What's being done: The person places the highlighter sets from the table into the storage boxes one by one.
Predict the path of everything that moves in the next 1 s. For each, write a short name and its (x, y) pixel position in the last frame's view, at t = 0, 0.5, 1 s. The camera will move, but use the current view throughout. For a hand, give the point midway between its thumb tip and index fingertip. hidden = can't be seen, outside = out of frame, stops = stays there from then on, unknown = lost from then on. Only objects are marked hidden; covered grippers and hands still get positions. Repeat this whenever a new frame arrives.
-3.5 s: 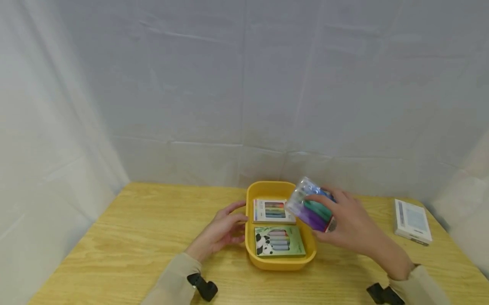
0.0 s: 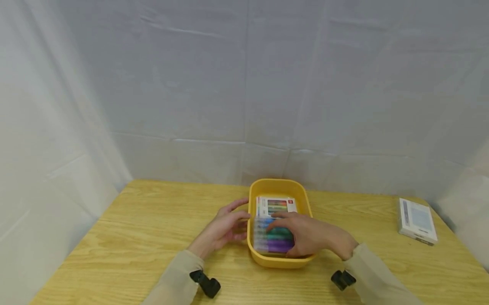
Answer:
right hand: (269, 241) (276, 219) (297, 204)

